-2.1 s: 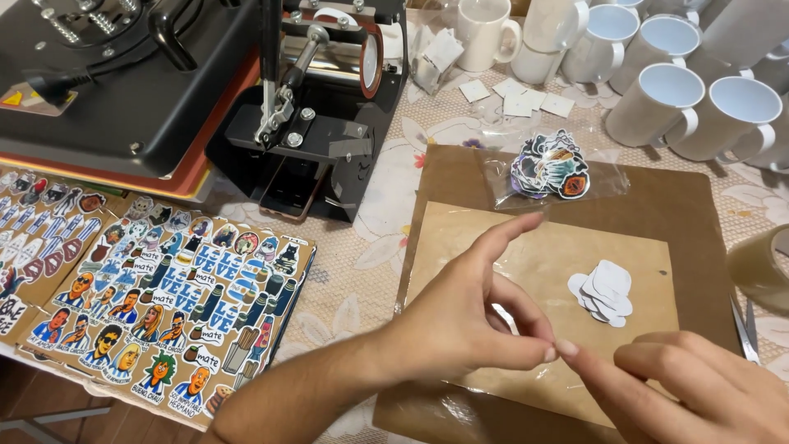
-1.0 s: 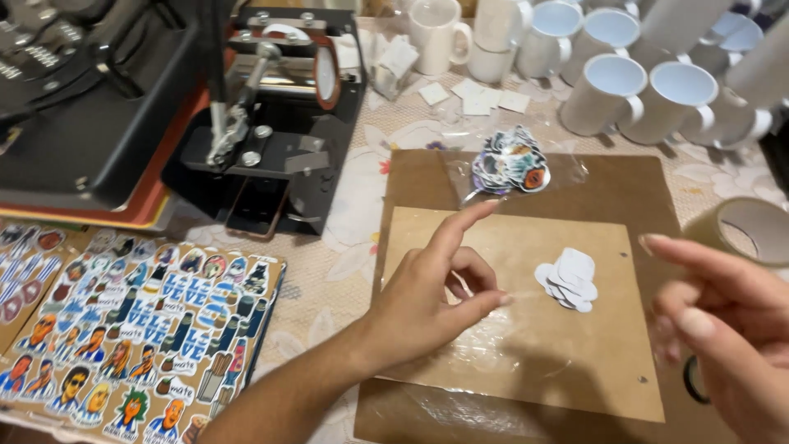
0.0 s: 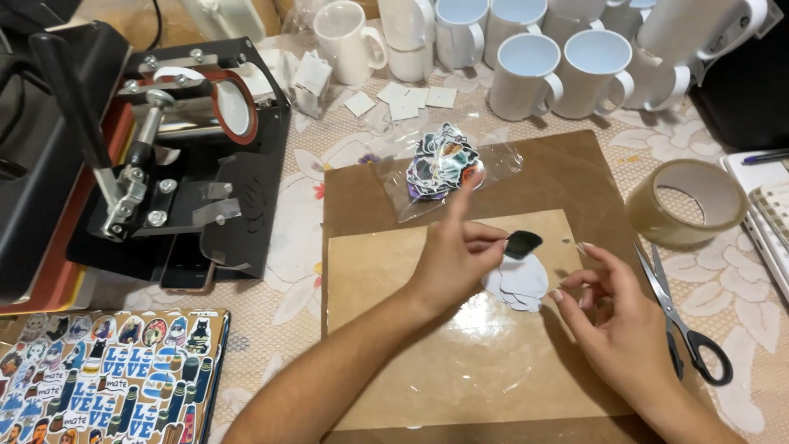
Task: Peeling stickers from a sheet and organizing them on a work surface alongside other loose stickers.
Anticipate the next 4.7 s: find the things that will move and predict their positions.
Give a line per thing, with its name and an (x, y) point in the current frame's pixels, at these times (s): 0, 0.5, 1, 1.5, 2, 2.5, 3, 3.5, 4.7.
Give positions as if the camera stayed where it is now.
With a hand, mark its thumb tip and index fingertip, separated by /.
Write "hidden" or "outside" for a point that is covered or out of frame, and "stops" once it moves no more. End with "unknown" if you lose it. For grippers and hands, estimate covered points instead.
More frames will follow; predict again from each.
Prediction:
dark square sticker: (523, 243) (479, 346) (477, 429) (500, 407) (522, 386) (508, 401) (466, 410) (415, 327) (358, 253)
left hand: (513, 250)/(480, 172) (433, 410)/(434, 409) outside/(452, 430) (452, 436)/(458, 428) (457, 437)/(463, 420) (442, 439)/(462, 420) (427, 443)/(415, 425) (403, 334)/(390, 218) (336, 356)/(294, 241)
right hand: (558, 298)/(583, 248) (512, 337)/(559, 300) (525, 389)/(563, 398) (569, 391)/(541, 389) (640, 347)/(651, 367) (559, 361)/(549, 378) (507, 387)/(484, 368) (481, 304)/(468, 274) (372, 245)/(379, 250)

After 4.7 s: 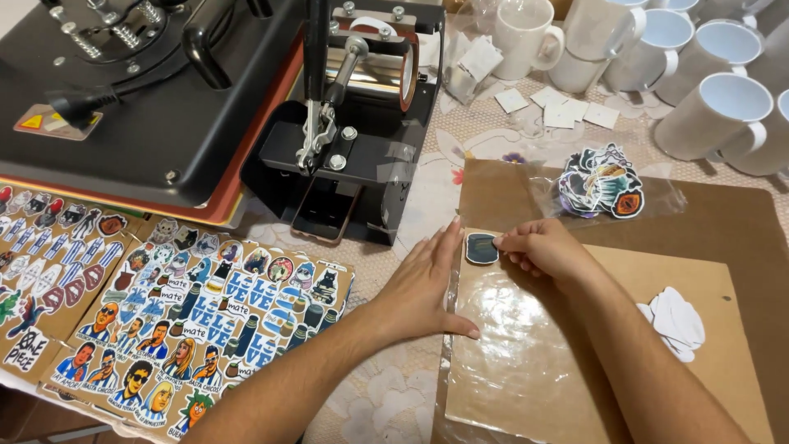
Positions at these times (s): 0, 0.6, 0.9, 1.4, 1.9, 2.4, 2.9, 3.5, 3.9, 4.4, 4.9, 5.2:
small piece of clear tape: hidden hidden hidden hidden hidden hidden hidden (746, 389) (695, 408) (670, 394) (720, 420) (708, 433)
left hand: (478, 346)/(456, 220) (476, 342)/(458, 219) (476, 343)/(464, 224) (477, 342)/(472, 223) (483, 340)/(490, 227) (538, 335)/(559, 245) outside (696, 400)/(700, 360) (736, 438)/outside outside (722, 431)/(703, 311) (705, 435)/(681, 310)
right hand: (501, 244)/(503, 251) (496, 244)/(501, 254) (498, 244)/(498, 255) (500, 241)/(498, 252) (499, 241)/(504, 246) (701, 170)/(705, 170) outside/(778, 357) (784, 408)/(768, 395) (722, 415)/(671, 394) (724, 424)/(686, 399) (730, 443)/(723, 413) (716, 431)/(718, 423)

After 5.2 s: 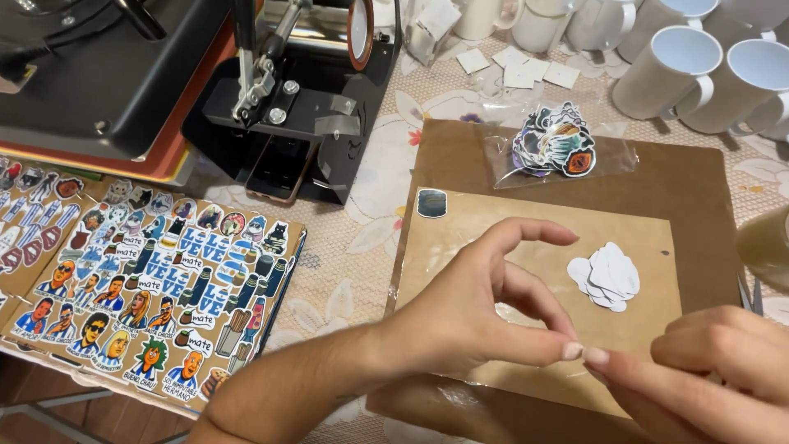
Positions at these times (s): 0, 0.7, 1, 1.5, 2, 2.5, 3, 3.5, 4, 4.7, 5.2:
burger sticker: hidden hidden hidden (626, 272) (615, 271) (619, 243) (659, 325) (687, 395) (646, 385) (636, 372) (633, 342)
small piece of clear tape: (583, 353) (619, 355) (646, 346) (686, 324) outside (764, 301) hidden hidden hidden hidden hidden
left hand: (568, 348)/(575, 244) (563, 309)/(594, 292) (559, 307)/(577, 279) (574, 309)/(566, 281) (601, 303)/(587, 286) (604, 238)/(608, 240) (611, 374)/(616, 354) (600, 410)/(613, 386) (616, 423)/(612, 401) (621, 403)/(615, 393) (619, 336)/(627, 324)
right hand: (598, 353)/(595, 344) (640, 369)/(644, 351) (650, 371)/(664, 340) (747, 330)/(712, 317) outside outside (677, 397)/(706, 385) (677, 403)/(684, 381) (643, 396)/(649, 394) (622, 380)/(632, 388) (643, 342)/(714, 317)

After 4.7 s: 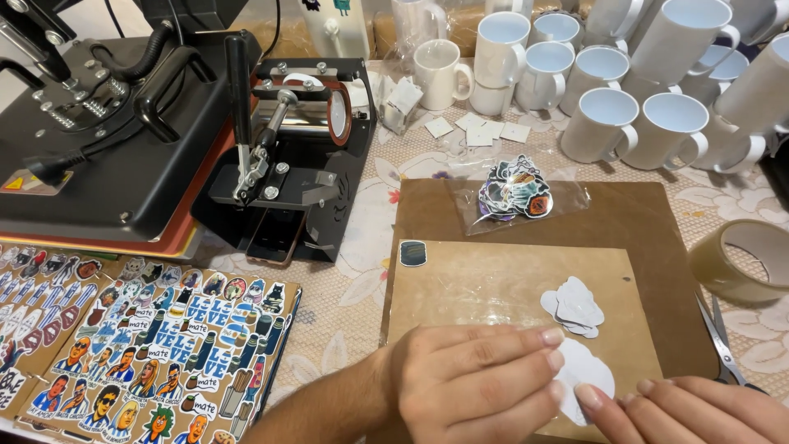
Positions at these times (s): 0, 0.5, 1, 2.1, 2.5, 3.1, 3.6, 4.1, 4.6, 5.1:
burger sticker: (582, 380) (578, 354) (508, 257) (440, 253) stops
strip of clear tape: hidden hidden hidden hidden hidden hidden (318, 244) (372, 269) (446, 302) (552, 350)
left hand: (548, 398)/(549, 392) (559, 348)/(561, 336) (428, 235)/(402, 190) (439, 286)/(424, 224) (443, 285)/(440, 242) (461, 289)/(455, 254) (467, 296)/(453, 252) (439, 271)/(437, 253) (492, 330)/(529, 341) (532, 354)/(527, 348)
right hand: (591, 395)/(597, 400) (598, 356)/(643, 326) (526, 255)/(528, 222) (454, 248)/(463, 227) (460, 247)/(464, 228) (390, 264)/(388, 256) (336, 252)/(334, 238) (380, 278)/(374, 287) (605, 372)/(583, 383) (604, 356)/(579, 354)

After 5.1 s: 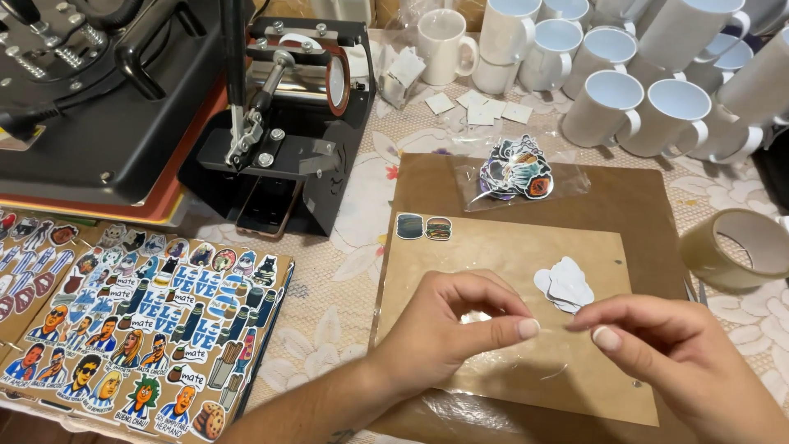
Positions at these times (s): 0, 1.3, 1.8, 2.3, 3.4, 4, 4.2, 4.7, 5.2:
black-handled scissors: (695, 294) (701, 390) (570, 376) (574, 372) (535, 351) stops
strip of clear tape: (551, 327) (541, 316) (552, 323) (547, 332) (520, 309) (537, 325) (540, 318) (544, 335) (535, 338)
left hand: (536, 329)/(530, 323) (520, 317)/(529, 317) (533, 327)/(546, 324) (531, 325)/(534, 326) (517, 312)/(490, 221) (526, 330)/(480, 227) (523, 321)/(473, 219) outside/(524, 340) (495, 401)/(527, 352)
right hand: (600, 334)/(575, 332) (643, 413)/(661, 413) (552, 417)/(546, 438) (521, 411)/(554, 425) (570, 395)/(549, 353) (551, 324)/(549, 319) (557, 327)/(561, 330) (553, 336)/(551, 344) (537, 336)/(530, 349)

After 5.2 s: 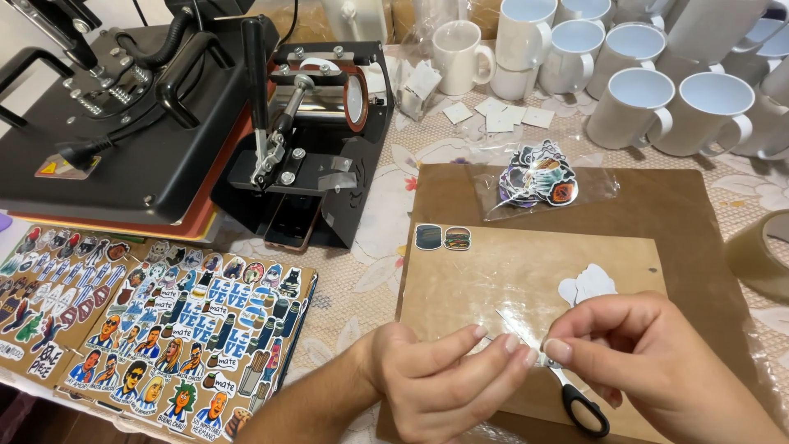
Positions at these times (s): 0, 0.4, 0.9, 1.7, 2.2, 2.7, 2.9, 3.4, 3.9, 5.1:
black and white sticker: hidden hidden hidden hidden hidden hidden (571, 278) (601, 291) (624, 289) (580, 368)
strip of clear tape: (541, 349) (541, 349) (542, 333) (529, 321) (533, 327) hidden hidden hidden hidden hidden
left hand: (488, 413)/(527, 364) (515, 375)/(531, 363) (532, 337)/(488, 289) (514, 326)/(477, 210) (511, 322)/(488, 231) (496, 283)/(470, 210) (493, 274)/(465, 200) (519, 304)/(510, 237) (521, 298)/(501, 230) (549, 365)/(554, 371)
right hand: (549, 347)/(542, 361) (548, 346)/(547, 361) (553, 343)/(553, 340) (544, 328)/(547, 316) (567, 326)/(547, 324) (561, 337)/(549, 321) (583, 316)/(571, 283) (602, 321)/(606, 272) (640, 301)/(664, 256) (641, 397)/(635, 388)

